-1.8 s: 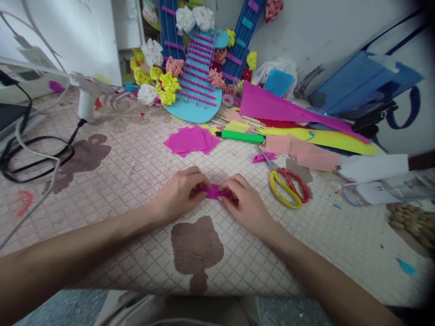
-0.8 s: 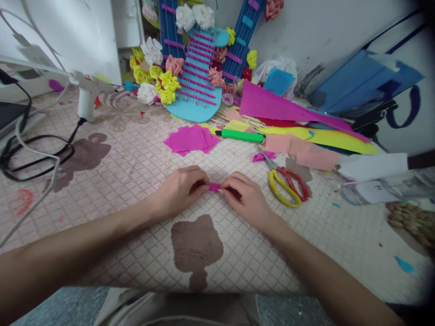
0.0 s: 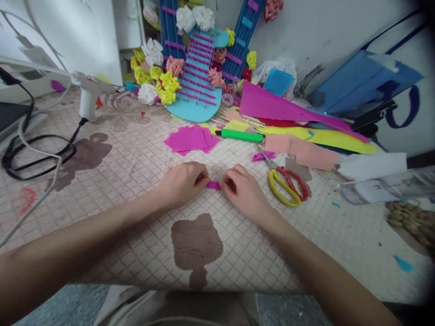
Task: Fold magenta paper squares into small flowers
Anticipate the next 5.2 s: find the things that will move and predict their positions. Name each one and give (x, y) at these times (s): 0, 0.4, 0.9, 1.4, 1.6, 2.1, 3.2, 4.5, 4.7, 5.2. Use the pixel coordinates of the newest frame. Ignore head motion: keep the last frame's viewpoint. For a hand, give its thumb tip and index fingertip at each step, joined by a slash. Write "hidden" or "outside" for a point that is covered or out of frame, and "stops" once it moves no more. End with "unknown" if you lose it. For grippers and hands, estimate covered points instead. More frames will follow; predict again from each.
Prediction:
folded magenta paper strip: (213, 185) (214, 185) (214, 182) (214, 184) (215, 184) (216, 180) (211, 182) (232, 174) (250, 151) (266, 154)
left hand: (204, 179)/(203, 183) (204, 179)/(204, 178) (211, 182)/(210, 174) (212, 184)/(215, 185) (213, 184)/(214, 185) (210, 180)/(208, 182) (207, 175)/(213, 176) (221, 173)/(222, 175) (241, 154)/(239, 157) (269, 156)/(258, 160)
right hand: (224, 183)/(226, 188) (225, 184)/(225, 186) (225, 184)/(224, 183) (217, 189)/(218, 187) (219, 187)/(217, 189) (230, 177)/(222, 177) (222, 186)/(225, 189) (253, 174)/(249, 178) (278, 174)/(281, 172) (279, 181)/(287, 167)

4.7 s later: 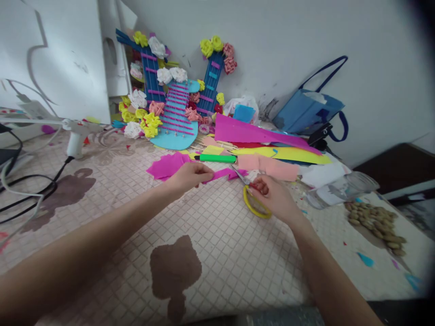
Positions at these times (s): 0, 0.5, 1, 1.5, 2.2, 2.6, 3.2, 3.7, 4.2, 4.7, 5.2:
folded magenta paper strip: (218, 174) (237, 173) (237, 174) (238, 174) (234, 175) stops
magenta paper square: hidden hidden hidden hidden hidden hidden (175, 177) (178, 175) (193, 192) (194, 197) (194, 199)
left hand: (214, 177)/(213, 179) (242, 175)/(233, 179) (235, 175)/(232, 175) (230, 175)/(230, 174) (184, 181)/(178, 188) (158, 180)/(170, 171) (160, 170)/(162, 168) (170, 180)/(176, 182) (193, 207)/(192, 209) (184, 208)/(187, 211) (181, 209)/(184, 213)
right hand: (249, 190)/(252, 188) (253, 196)/(257, 182) (257, 195)/(264, 186) (252, 198)/(255, 190) (254, 194)/(251, 204) (200, 208)/(195, 204) (200, 213)/(196, 217) (200, 213)/(196, 216) (203, 208)/(199, 205) (205, 215)/(201, 218) (207, 215)/(205, 219)

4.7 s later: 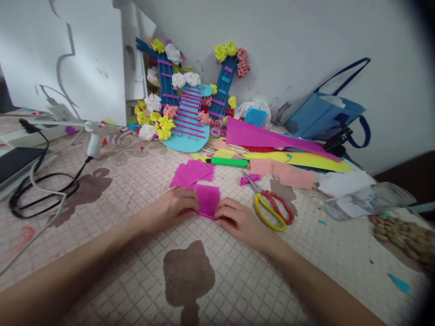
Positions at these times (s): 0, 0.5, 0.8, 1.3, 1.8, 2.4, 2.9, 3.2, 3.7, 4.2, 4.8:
magenta paper square: (207, 201) (207, 203) (207, 200) (208, 199) (221, 200) (206, 217) (209, 208) (210, 213) (210, 217) stops
magenta paper square: hidden hidden (204, 215) (204, 212) (205, 205) (186, 180) stops
left hand: (196, 211)/(200, 215) (194, 213)/(197, 217) (195, 207)/(197, 210) (197, 203)/(201, 204) (199, 191)/(199, 185) (185, 171)/(187, 161) (199, 223)/(203, 223) (199, 224)/(203, 227) (200, 229)/(201, 234) (199, 228)/(200, 232) (205, 225)/(205, 228)
right hand: (219, 221)/(214, 224) (220, 221)/(219, 225) (222, 214)/(222, 218) (222, 212)/(219, 204) (230, 207)/(229, 208) (221, 228)/(213, 231) (224, 217)/(219, 219) (223, 227)/(216, 225) (224, 233)/(220, 233) (226, 228)/(225, 232) (220, 228)/(220, 231)

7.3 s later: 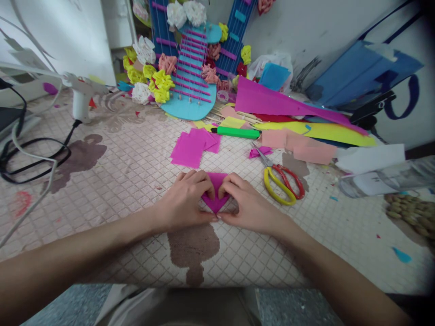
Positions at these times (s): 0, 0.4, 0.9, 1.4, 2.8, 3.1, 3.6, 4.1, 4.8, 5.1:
magenta paper square: (216, 191) (215, 188) (215, 185) (219, 189) (216, 168) (217, 172) (207, 181) (212, 185) stops
left hand: (212, 214)/(209, 199) (214, 201)/(210, 198) (215, 203)/(218, 205) (214, 204)/(219, 204) (206, 169)/(208, 159) (207, 180)/(204, 178) (199, 170)/(201, 158) (201, 192)/(202, 194) stops
right hand: (222, 212)/(223, 202) (215, 206)/(221, 201) (218, 205)/(223, 201) (233, 182)/(232, 180) (226, 169)/(233, 169) (234, 169)/(234, 153) (229, 185)/(223, 187) (225, 200)/(221, 197) (226, 193)/(220, 196) (225, 199)/(220, 201)

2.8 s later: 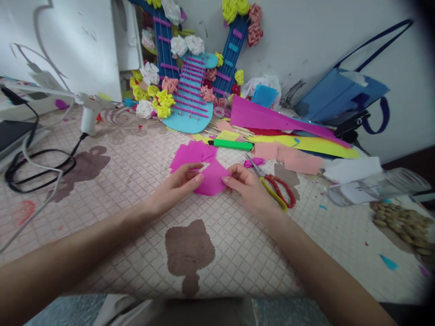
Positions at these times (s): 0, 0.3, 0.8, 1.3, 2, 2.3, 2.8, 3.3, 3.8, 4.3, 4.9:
magenta paper square: (212, 178) (213, 182) (204, 190) (209, 194) stops
left hand: (203, 179)/(205, 170) (204, 190)/(201, 188) (197, 180)/(198, 169) (198, 201)/(199, 203) (198, 200)/(202, 204) (199, 202)/(202, 205) (198, 205)/(197, 207) (198, 202)/(198, 205) (197, 198)/(196, 201) (200, 205)/(201, 202) (196, 199)/(201, 202)
right hand: (222, 179)/(228, 179) (228, 179)/(228, 165) (225, 194)/(218, 196) (221, 208)/(217, 206) (222, 202)/(216, 205) (221, 208)/(216, 209) (219, 212)/(209, 211) (219, 207)/(219, 210) (220, 210)/(218, 211) (216, 209)/(217, 210) (219, 207)/(218, 210)

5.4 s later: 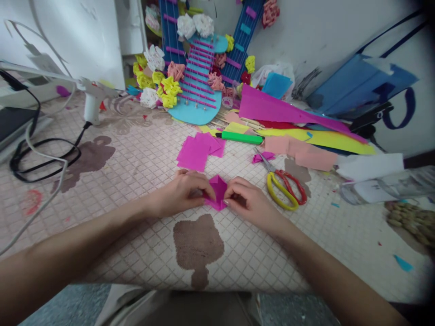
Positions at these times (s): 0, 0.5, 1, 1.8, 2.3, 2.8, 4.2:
left hand: (210, 201)/(214, 203) (207, 205)/(212, 206) (206, 215)/(210, 206) (207, 201)/(206, 203) (207, 196)/(207, 199) (212, 199)/(212, 201) (211, 197)/(211, 200)
right hand: (228, 200)/(227, 203) (231, 203)/(232, 206) (230, 200)/(229, 202) (231, 220)/(227, 204) (229, 202)/(227, 204) (225, 201)/(225, 203) (225, 202)/(224, 204)

